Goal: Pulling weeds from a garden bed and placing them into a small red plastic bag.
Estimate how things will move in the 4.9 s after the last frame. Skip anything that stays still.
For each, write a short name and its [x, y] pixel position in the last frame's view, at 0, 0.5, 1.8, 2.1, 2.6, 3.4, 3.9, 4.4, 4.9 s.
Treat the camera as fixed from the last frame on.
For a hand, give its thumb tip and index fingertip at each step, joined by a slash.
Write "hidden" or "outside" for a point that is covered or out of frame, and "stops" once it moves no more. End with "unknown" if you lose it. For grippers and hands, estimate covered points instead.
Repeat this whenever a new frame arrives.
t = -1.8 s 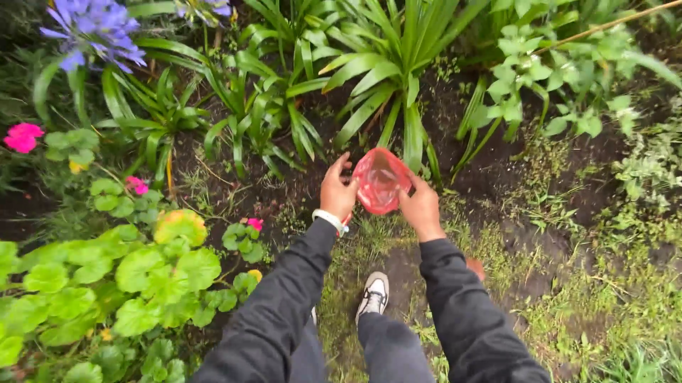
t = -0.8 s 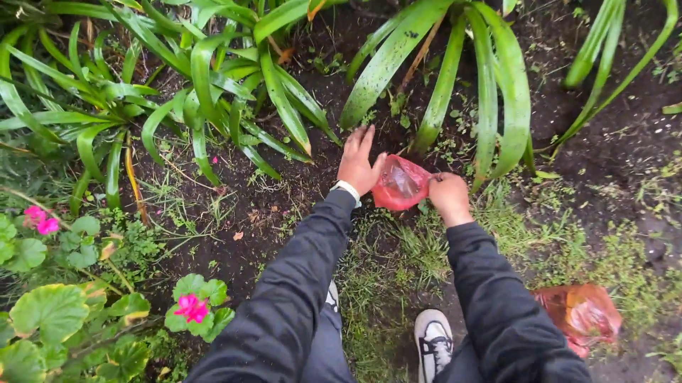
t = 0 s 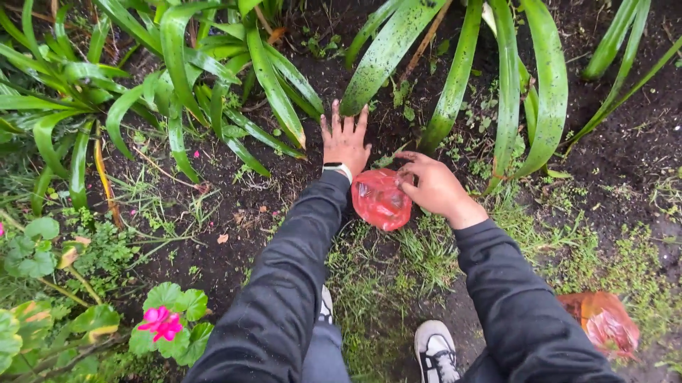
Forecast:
small red plastic bag: [382, 199] [422, 149] [427, 146] [423, 147] [433, 145] [407, 142] [346, 184] [372, 179] [357, 174]
handful of small weeds: hidden hidden hidden hidden [360, 125] [340, 145] [347, 172] [366, 181] [356, 181]
left hand: [367, 147]/[366, 108] [357, 124]/[379, 91] [350, 116]/[347, 116] [350, 116]/[345, 115] [355, 132]/[355, 128] [349, 150]/[344, 142] [369, 172]/[370, 170] [372, 198]/[364, 174] [356, 196]/[352, 177]
right hand: [404, 183]/[399, 175] [442, 153]/[443, 147] [447, 148]/[448, 142] [446, 150]/[448, 143] [450, 144]/[453, 137] [421, 146]/[422, 140] [354, 184]/[352, 183] [400, 164]/[401, 161] [385, 169]/[385, 170]

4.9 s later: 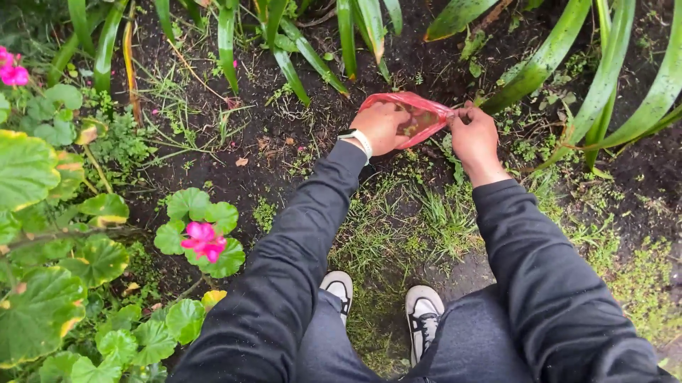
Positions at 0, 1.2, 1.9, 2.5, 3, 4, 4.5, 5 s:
small red plastic bag: [416, 117] [533, 98] [593, 100] [568, 98] [551, 109] [488, 128] [482, 134] [477, 132]
broad-leaved green weed: [473, 45] [473, 45] [473, 45] [473, 12] [459, 65] [448, 110] [445, 123] [451, 124]
left hand: [407, 140]/[407, 121] [443, 93]/[446, 43] [465, 50]/[497, 24] [460, 21]/[457, 26] [437, 79]/[436, 80] [436, 131]/[459, 113] [462, 146]/[460, 123] [444, 136]/[447, 129]
right hand: [450, 115]/[449, 118] [551, 82]/[547, 85] [598, 96]/[598, 100] [581, 103]/[582, 107] [564, 108]/[565, 111] [488, 119]/[487, 120] [508, 125]/[507, 131] [504, 137]/[504, 133]

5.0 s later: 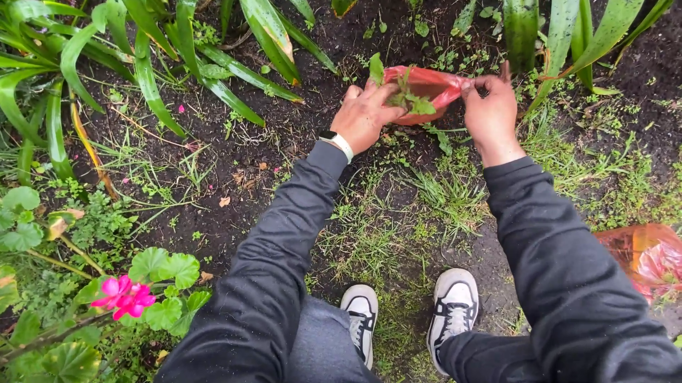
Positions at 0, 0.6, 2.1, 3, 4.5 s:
small red plastic bag: [426, 94] [404, 123] [405, 104] [407, 117] [407, 124]
broad-leaved green weed: [403, 94] [402, 118] [398, 106] hidden hidden
small green weed sprig: hidden hidden hidden [425, 20] [379, 67]
left hand: [397, 110]/[401, 101] [369, 116]/[370, 110] [378, 109]/[367, 78] [409, 63]/[403, 14] [386, 86]/[387, 84]
right hand: [466, 87]/[466, 83] [445, 132]/[434, 123] [415, 119]/[414, 107] [451, 58]/outside [421, 125]/[433, 97]

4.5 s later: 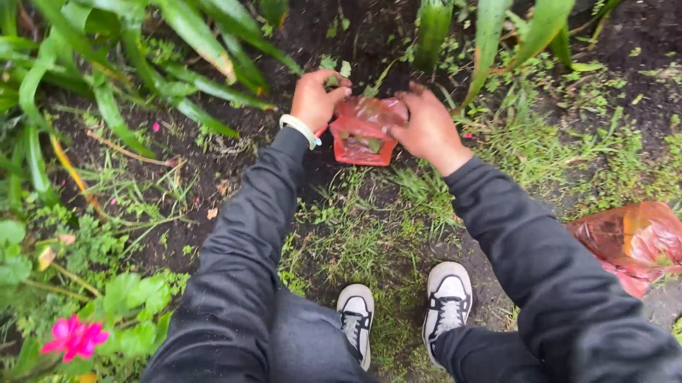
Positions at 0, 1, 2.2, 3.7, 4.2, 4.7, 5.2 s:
small red plastic bag: [365, 131] [384, 124] [369, 117] stops
small green weed sprig: [336, 72] [369, 139] hidden hidden hidden hidden hidden
left hand: [349, 90]/[348, 88] [371, 157]/[373, 111] [363, 137]/[363, 115] [135, 273]/[102, 266] [167, 259]/[126, 257] [185, 237]/[150, 228] [219, 217]/[184, 216]
right hand: [386, 127]/[397, 96] [408, 129]/[417, 110] [374, 145]/[380, 111] [180, 221]/[160, 180] [197, 210]/[163, 173] [215, 212]/[193, 170] [234, 211]/[216, 172]

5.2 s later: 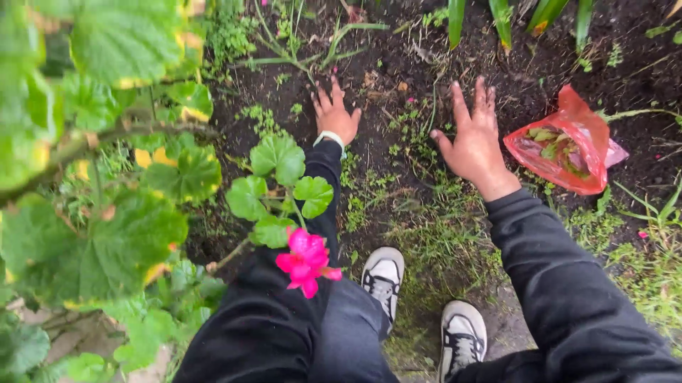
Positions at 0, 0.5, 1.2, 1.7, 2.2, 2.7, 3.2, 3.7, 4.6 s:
clump of dry leaf and soil debris: [369, 80] [388, 85] [402, 79] [414, 100] [400, 96] [400, 96] [400, 96] [403, 88] [441, 89]
left hand: [359, 108]/[331, 80] [385, 102]/[352, 76] [407, 80]/[380, 54] [416, 117]/[407, 92] [385, 73]/[376, 65] [374, 64]/[374, 68] [380, 70]/[381, 73] [416, 80]/[392, 87] [455, 98]/[428, 79]
right hand: [433, 132]/[457, 81] [472, 130]/[503, 78] [501, 141]/[528, 95] [510, 143]/[540, 99] [511, 147]/[540, 101] [510, 148]/[538, 103] [512, 152]/[541, 105] [533, 142]/[568, 96] [571, 192]/[579, 170]

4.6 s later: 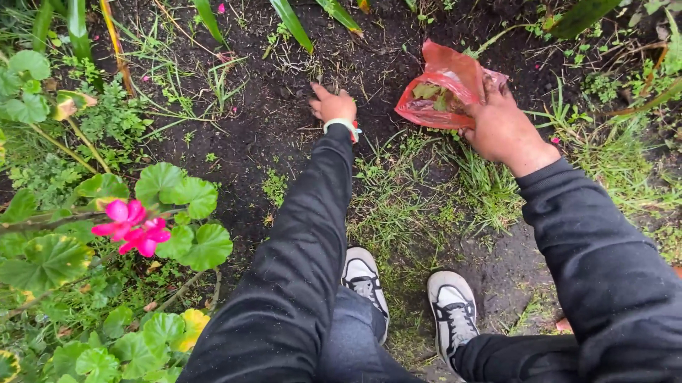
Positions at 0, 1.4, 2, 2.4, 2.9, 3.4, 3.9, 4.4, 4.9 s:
small red plastic bag: [448, 88] [437, 85] [424, 82] [425, 77] [521, 79] [584, 78] [552, 97] [538, 85] [554, 93]
clump of dry leaf and soil debris: [329, 89] [410, 100] [433, 82] [435, 87] [493, 85] [581, 82] [561, 110] [545, 107] [552, 107]
left hand: [343, 92]/[313, 86] [417, 104]/[422, 97] [409, 74]/[414, 63] [384, 66]/[389, 61] [463, 16]/outside outside outside outside outside
right hand: [460, 133]/[459, 110] [411, 124]/[437, 63] [416, 110]/[416, 63] [435, 106]/[466, 45] [522, 113]/[545, 66] [574, 97]/[605, 56] [551, 126]/[575, 85] [548, 119]/[561, 73] [555, 125]/[579, 88]

